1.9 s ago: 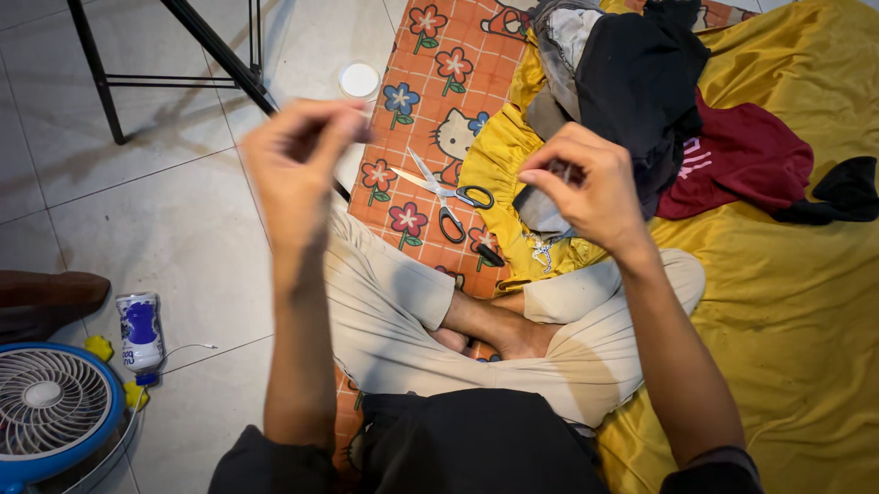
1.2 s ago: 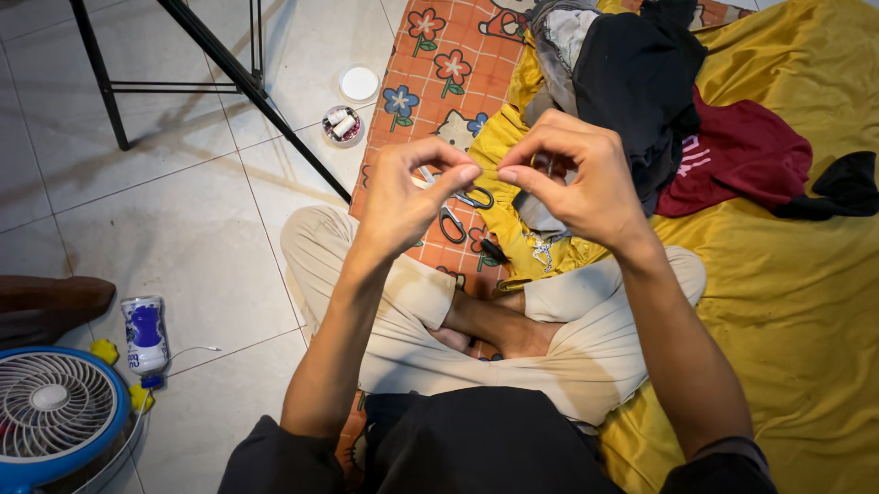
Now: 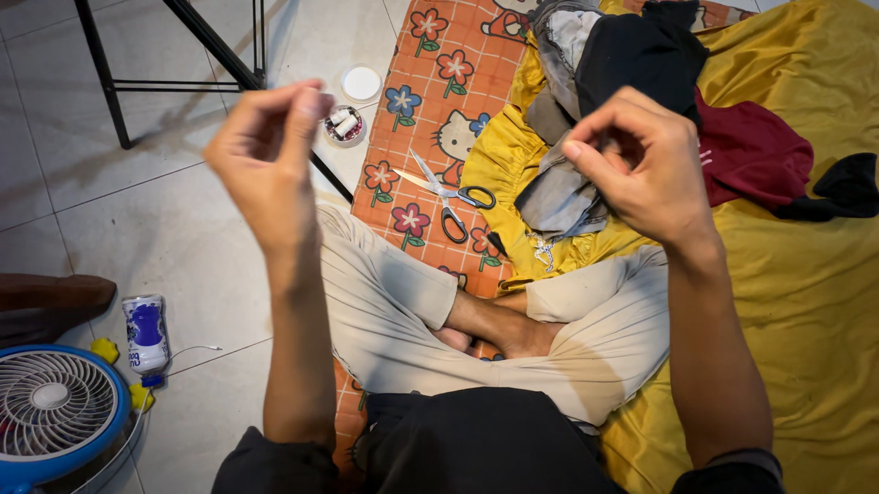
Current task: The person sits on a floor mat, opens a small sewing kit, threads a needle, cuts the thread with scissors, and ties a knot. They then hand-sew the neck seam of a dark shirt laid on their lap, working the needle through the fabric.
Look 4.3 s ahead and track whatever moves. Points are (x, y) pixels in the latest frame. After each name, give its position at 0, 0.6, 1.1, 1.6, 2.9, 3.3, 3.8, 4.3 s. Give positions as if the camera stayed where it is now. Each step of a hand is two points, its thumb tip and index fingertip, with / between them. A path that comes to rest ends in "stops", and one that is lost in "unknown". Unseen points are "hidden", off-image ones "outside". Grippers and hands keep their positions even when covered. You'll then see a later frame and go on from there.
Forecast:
black-handled scissors: (441, 191) (441, 191) (441, 191) (441, 191) (461, 189) (455, 184) (461, 177) (492, 160)
needle with black thread: (439, 121) (507, 153) (531, 164) (446, 169) (410, 132) (423, 134) (432, 143) (376, 108)
left hand: (308, 90)/(308, 88) (479, 161)/(487, 152) (518, 178)/(527, 170) (437, 169)/(441, 174) (402, 132)/(400, 143) (416, 126)/(411, 139) (423, 137)/(416, 150) (368, 100)/(366, 114)
right hand: (573, 146)/(582, 146) (528, 151)/(536, 134) (536, 165)/(543, 147) (475, 167)/(469, 168) (470, 225)/(437, 220) (470, 207)/(433, 211) (479, 189)/(436, 200) (477, 188)/(503, 159)

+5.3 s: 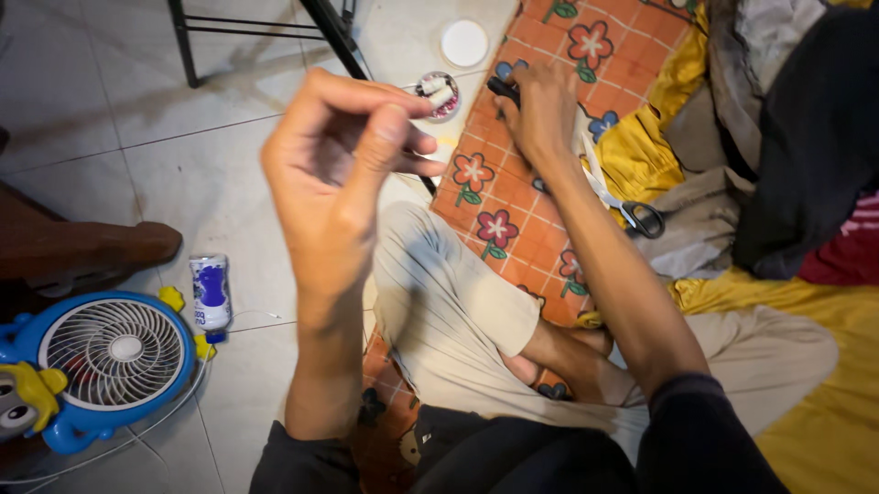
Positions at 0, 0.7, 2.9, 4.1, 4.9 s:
black thread spool: (503, 89) hidden hidden hidden (579, 231)
needle with black thread: (407, 110) (407, 48) hidden (662, 183) (842, 348)
left hand: (396, 107)/(398, 119) (396, 60)/(404, 76) outside (808, 131)/(813, 115) (822, 365)/(820, 352)
right hand: (495, 104)/(506, 83) (475, 149)/(452, 108) (626, 283)/(645, 242) (613, 273)/(622, 267) (854, 350)/outside

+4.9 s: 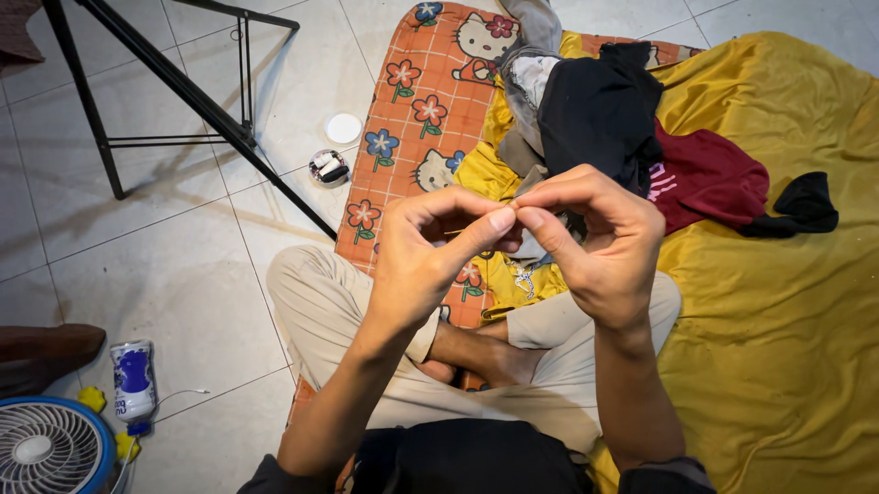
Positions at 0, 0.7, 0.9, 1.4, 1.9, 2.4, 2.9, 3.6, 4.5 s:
needle with black thread: (514, 209) (528, 229) (524, 237) (523, 245) (518, 240) (533, 193) (538, 214) (558, 210) (521, 198)
left hand: (502, 220)/(510, 218) (512, 231)/(521, 238) (506, 233)/(511, 244) (508, 246)/(511, 257) (506, 241)/(508, 254) (480, 234)/(524, 253) (495, 288)/(521, 280) (476, 364)/(492, 344) (416, 355)/(400, 318)
right hand: (525, 210)/(532, 199) (547, 209)/(546, 203) (553, 210)/(552, 174) (525, 238)/(520, 215) (518, 236)/(530, 228) (555, 162)/(556, 166) (565, 135)/(564, 139) (600, 108)/(596, 109) (544, 139)/(548, 141)

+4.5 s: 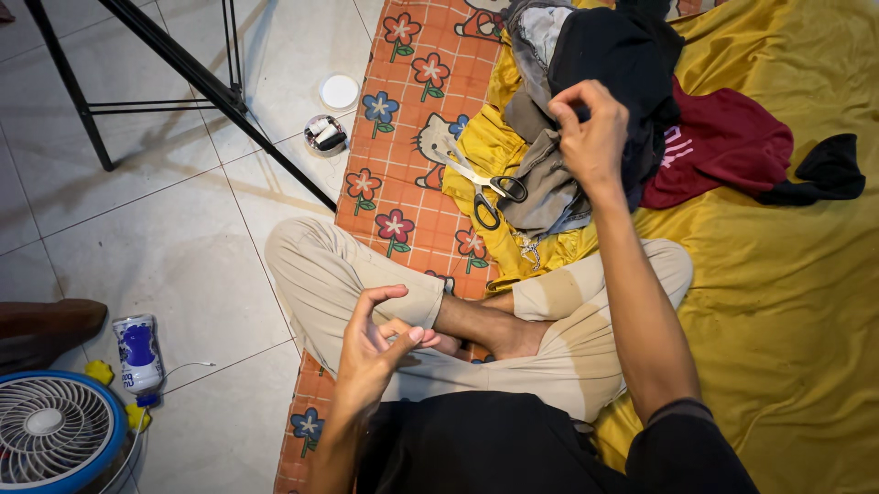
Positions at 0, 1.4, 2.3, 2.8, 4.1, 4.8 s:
needle with black thread: (529, 165) (532, 205) (529, 229) (528, 231) (518, 248) (531, 253)
left hand: (420, 329)/(404, 291) (516, 221)/(516, 210) (518, 242)/(516, 221) (514, 241)/(509, 236) (509, 257)/(501, 249) (508, 256)/(505, 245)
right hand: (556, 99)/(560, 102) (550, 192)/(563, 190) (536, 226)/(540, 227) (557, 224)/(559, 212) (523, 246)/(533, 239) (550, 249)/(562, 254)

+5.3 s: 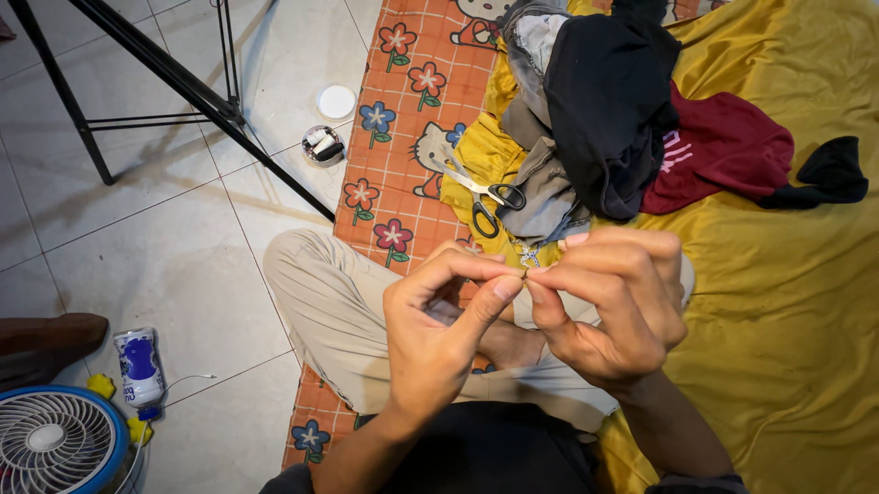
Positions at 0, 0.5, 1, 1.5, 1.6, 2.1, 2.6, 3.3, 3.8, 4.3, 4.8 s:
black-handled scissors: (477, 189) (477, 189) (477, 189) (477, 189) (477, 189) (473, 187) (476, 189) (328, 200) (329, 199) (322, 203) (311, 198)
needle with black thread: (525, 274) (528, 271) (512, 274) (462, 249) (448, 246) (369, 241) (334, 221) (314, 218) (300, 210) (302, 197) (304, 196)
left hand: (512, 287)/(508, 272) (494, 284)/(491, 278) (496, 291)/(493, 288) (449, 260)/(457, 256) (433, 254)/(442, 251) (359, 251)/(370, 245) (322, 229)/(335, 227) (315, 225)/(313, 207) (304, 205)/(306, 205) (294, 199)/(300, 201) (293, 200)/(296, 188)
right hand: (525, 267)/(546, 267) (557, 252)/(577, 251) (519, 243)/(534, 239) (478, 226)/(488, 214) (476, 215)/(475, 185) (464, 217)/(484, 191) (479, 213)/(485, 181) (347, 269)/(349, 192) (352, 256)/(353, 214) (355, 250)/(358, 226) (349, 261)/(358, 228)

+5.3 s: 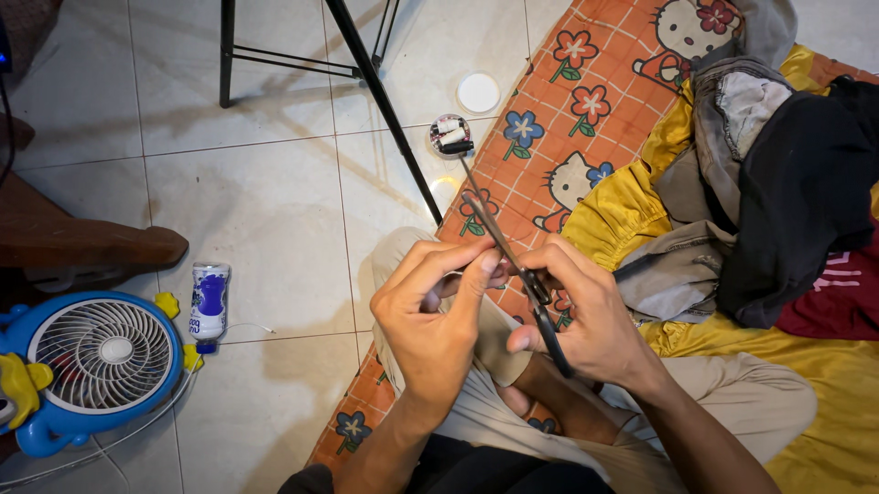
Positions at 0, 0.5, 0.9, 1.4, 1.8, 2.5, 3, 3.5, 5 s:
black-handled scissors: (523, 279) (535, 281) (530, 270) (528, 268) (517, 261) (531, 221) (542, 248) stops
needle with black thread: (497, 250) (503, 248) (495, 259) (485, 264) (476, 251) (437, 219) (535, 295) (550, 320) hidden
black and maroon shirt: (817, 222) (817, 222) (817, 222) (817, 222) (817, 222) (817, 222) (817, 222) (817, 222) (695, 287)
left hand: (489, 258)/(489, 243) (495, 259)/(496, 239) (492, 266)/(493, 249) (488, 265)/(486, 255) (477, 252)/(473, 241) (427, 219)/(432, 214) (538, 300)/(539, 298) (553, 324)/(552, 322) (458, 371)/(442, 391)
right hand: (505, 351)/(518, 272) (518, 356)/(520, 276) (498, 336)/(534, 249) (503, 333)/(534, 256) (496, 324)/(524, 259) (530, 250)/(550, 220) (537, 302)/(512, 295) (749, 369)/(732, 372) (698, 359)/(684, 376)

